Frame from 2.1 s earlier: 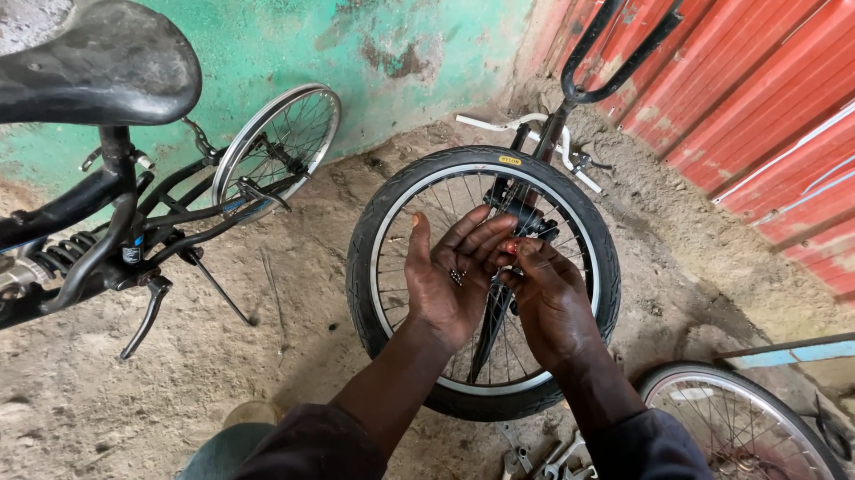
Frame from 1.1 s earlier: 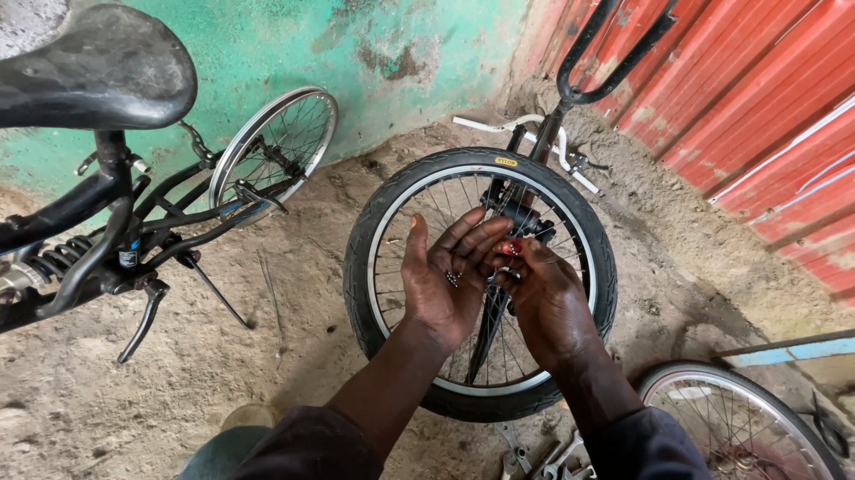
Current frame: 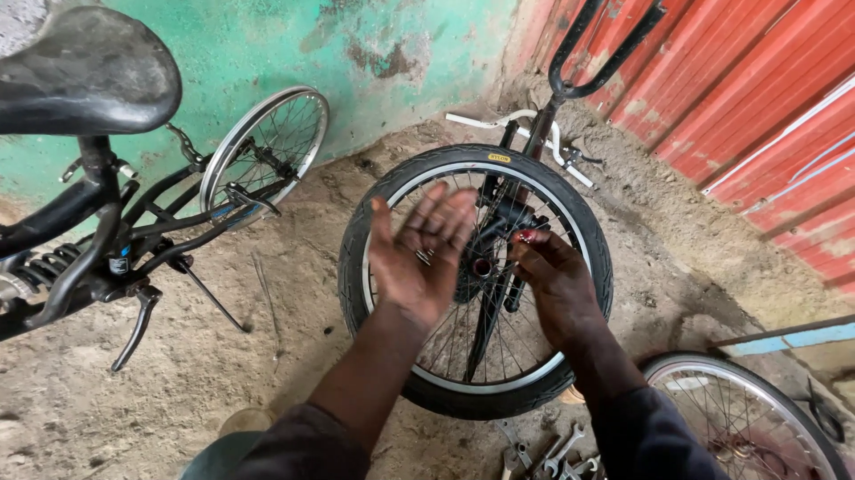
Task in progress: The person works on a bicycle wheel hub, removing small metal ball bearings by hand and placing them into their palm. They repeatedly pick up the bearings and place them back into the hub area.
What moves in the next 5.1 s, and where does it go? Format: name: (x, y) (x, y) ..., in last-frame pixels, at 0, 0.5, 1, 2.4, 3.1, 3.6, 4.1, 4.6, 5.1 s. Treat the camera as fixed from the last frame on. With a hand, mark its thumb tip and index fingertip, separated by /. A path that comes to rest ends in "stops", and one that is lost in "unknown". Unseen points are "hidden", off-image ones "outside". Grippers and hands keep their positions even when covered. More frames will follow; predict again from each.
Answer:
left hand: (372, 202)/(435, 184) (356, 188)/(421, 171) (360, 188)/(425, 170) (369, 189)/(433, 173) (373, 190)/(437, 175) stops
right hand: (515, 252)/(515, 242) (494, 292)/(491, 266) (493, 292)/(486, 265) (487, 293)/(492, 266) (484, 296)/(487, 271) (492, 292)/(490, 274) (484, 295)/(486, 273) (486, 292)/(486, 269) (478, 289)/(482, 268)

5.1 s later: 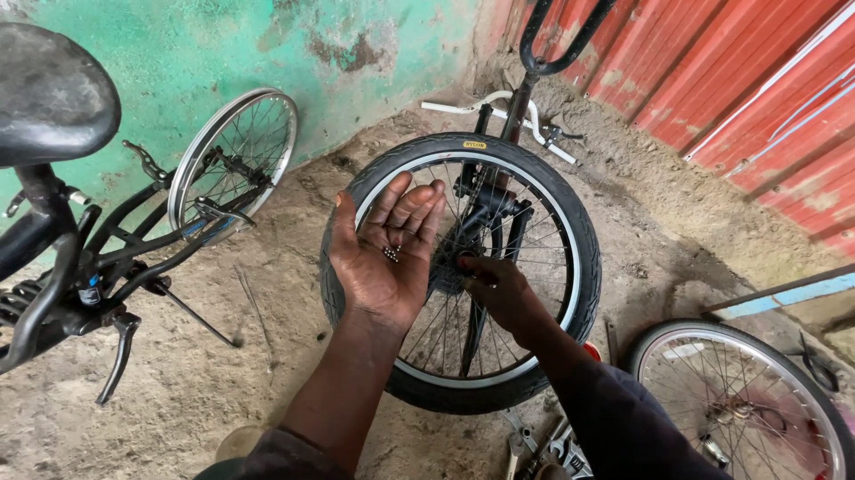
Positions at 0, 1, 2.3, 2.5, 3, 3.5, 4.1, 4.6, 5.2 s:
right hand: (460, 284)/(463, 262) (478, 288)/(474, 263) (475, 287)/(469, 265) (472, 286)/(475, 254) (465, 321)/(469, 259) (467, 297)/(470, 261) (461, 295)/(469, 264) (467, 289)/(468, 264) (467, 289)/(466, 267)

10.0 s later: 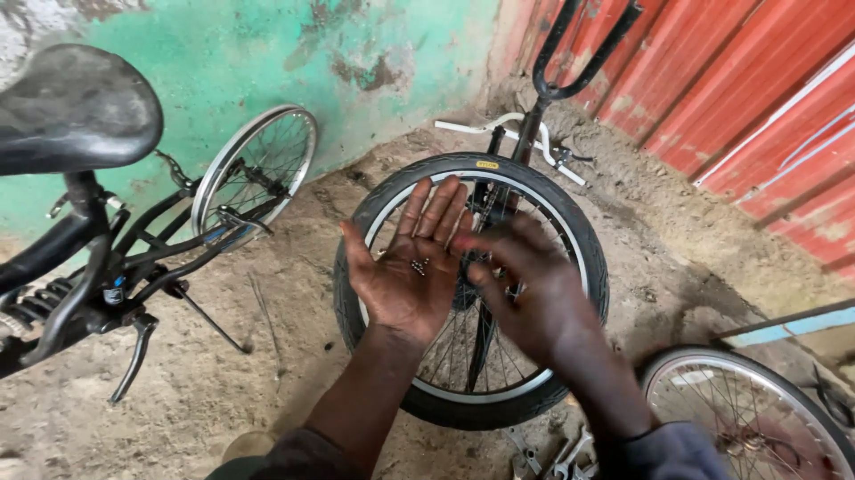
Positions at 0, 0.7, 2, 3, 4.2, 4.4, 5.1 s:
left hand: (331, 226)/(428, 180) (319, 240)/(431, 179) (333, 244)/(438, 188) (324, 243)/(433, 185) (328, 246)/(444, 199) stops
right hand: (477, 267)/(467, 239) (454, 272)/(446, 231) (446, 278)/(435, 248) (451, 278)/(440, 240) (455, 279)/(433, 263) (461, 283)/(432, 263) (466, 276)/(435, 260)

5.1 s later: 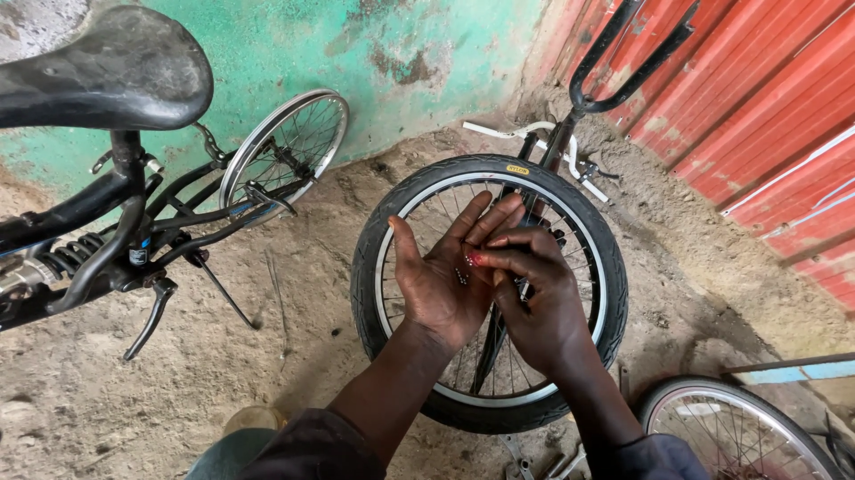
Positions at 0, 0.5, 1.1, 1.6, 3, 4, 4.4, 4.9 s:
bunch of small steel ball bearings: (461, 277) (459, 277) (445, 269) (429, 259) (434, 264) (439, 265) stops
ball bearings coated in red grease: (472, 259) (489, 252) (534, 241) (518, 276) hidden hidden hidden hidden
left hand: (373, 227)/(491, 194) (381, 224)/(487, 196) (375, 211)/(467, 185) (365, 200)/(441, 182) (390, 200)/(452, 192) (399, 200)/(460, 193) stops
right hand: (502, 278)/(473, 258) (496, 273)/(489, 251) (528, 255)/(529, 246) (509, 290)/(513, 279) (486, 301)/(501, 283) (468, 294)/(498, 281) stops

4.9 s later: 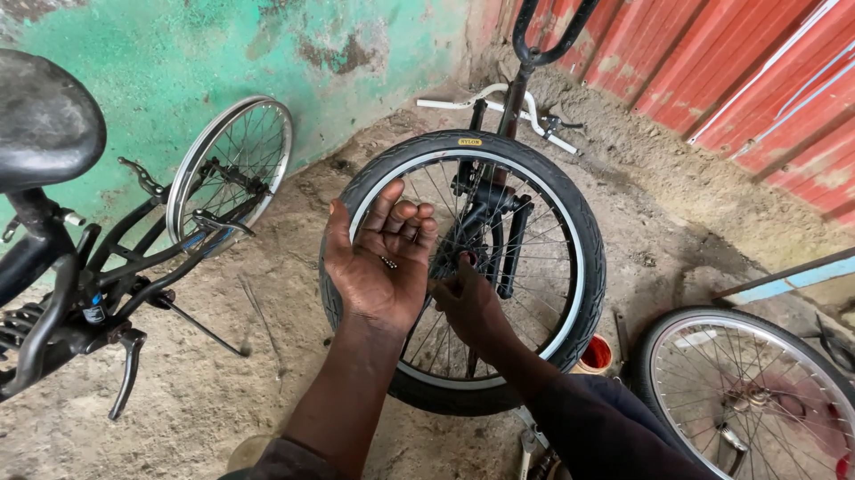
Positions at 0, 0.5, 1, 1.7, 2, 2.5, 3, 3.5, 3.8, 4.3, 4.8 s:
right hand: (429, 285)/(457, 263) (431, 290)/(461, 264) (433, 286)/(462, 257) (435, 291)/(465, 260) (439, 286)/(466, 263) (430, 302)/(444, 270) (442, 290)/(465, 262) (437, 296)/(460, 258) (440, 296)/(456, 262) (466, 289)/(470, 258) (481, 291)/(483, 229)

